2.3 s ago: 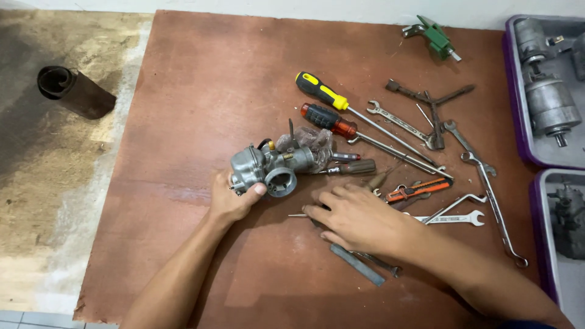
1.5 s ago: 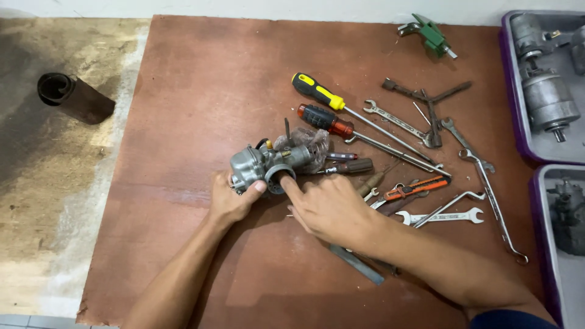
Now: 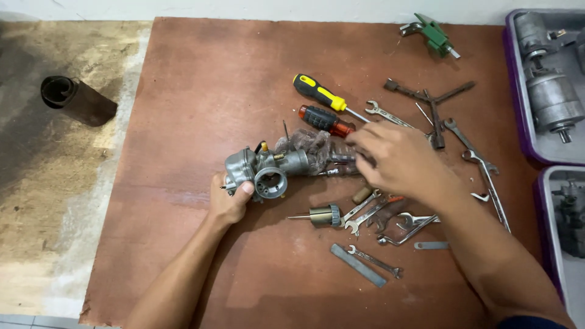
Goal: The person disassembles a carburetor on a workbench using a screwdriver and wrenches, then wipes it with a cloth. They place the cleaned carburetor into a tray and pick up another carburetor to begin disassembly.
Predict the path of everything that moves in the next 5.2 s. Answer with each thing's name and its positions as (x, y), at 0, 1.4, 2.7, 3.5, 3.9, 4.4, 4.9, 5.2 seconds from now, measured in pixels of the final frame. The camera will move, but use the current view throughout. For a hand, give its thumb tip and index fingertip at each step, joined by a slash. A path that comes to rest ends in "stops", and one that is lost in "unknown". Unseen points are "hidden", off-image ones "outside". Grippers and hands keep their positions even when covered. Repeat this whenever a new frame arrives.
silver carburetor: (260, 171) (259, 164) (269, 165) (266, 157) (262, 153) (263, 153) (260, 155) (260, 157)
brown-handled screwdriver: (340, 171) (340, 171) (340, 171) (340, 171) (340, 171) (340, 171) (340, 171) (350, 158)
metal coil spring: (336, 153) (313, 191) stops
left hand: (257, 181)/(248, 189) (216, 194)/(247, 162) (220, 170)/(226, 161) (273, 187)/(246, 144) (270, 182)/(242, 140) (270, 182)/(239, 142) (269, 184)/(235, 145) (270, 186)/(237, 147)
right hand: (357, 156)/(352, 141) (274, 190)/(272, 136) (286, 190)/(284, 140) (327, 161)/(317, 133) (380, 169)/(374, 161) (414, 173)/(412, 169) (389, 162)/(387, 150) (351, 182)/(349, 163)

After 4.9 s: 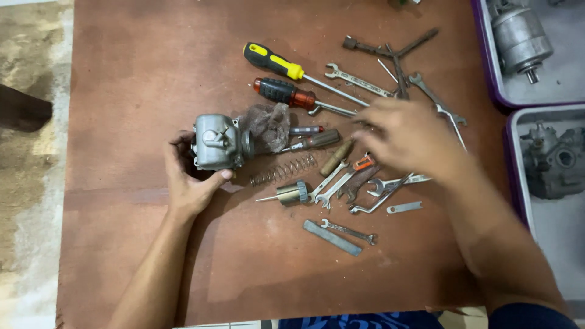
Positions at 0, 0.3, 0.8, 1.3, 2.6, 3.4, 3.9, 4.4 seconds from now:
silver carburetor: (219, 143) (220, 146) (225, 151) (224, 155) (224, 155) (223, 155) (218, 161) (229, 166)
brown-handled screwdriver: (313, 142) (304, 147) (296, 140) (267, 160) (262, 172) (240, 175) (266, 175) (283, 190)
left hand: (234, 173)/(190, 135) (235, 176)/(193, 137) (231, 182)/(196, 132) (236, 194)/(197, 126) (242, 190)/(212, 122) (245, 185)/(211, 123) (230, 198)/(210, 118) (244, 185)/(231, 136)
right hand: (358, 134)/(356, 121) (322, 160)/(318, 139) (338, 148)/(326, 133) (316, 161)/(299, 146) (286, 155)/(294, 184) (274, 172)/(265, 157) (289, 173)/(279, 158) (295, 179)/(275, 171)

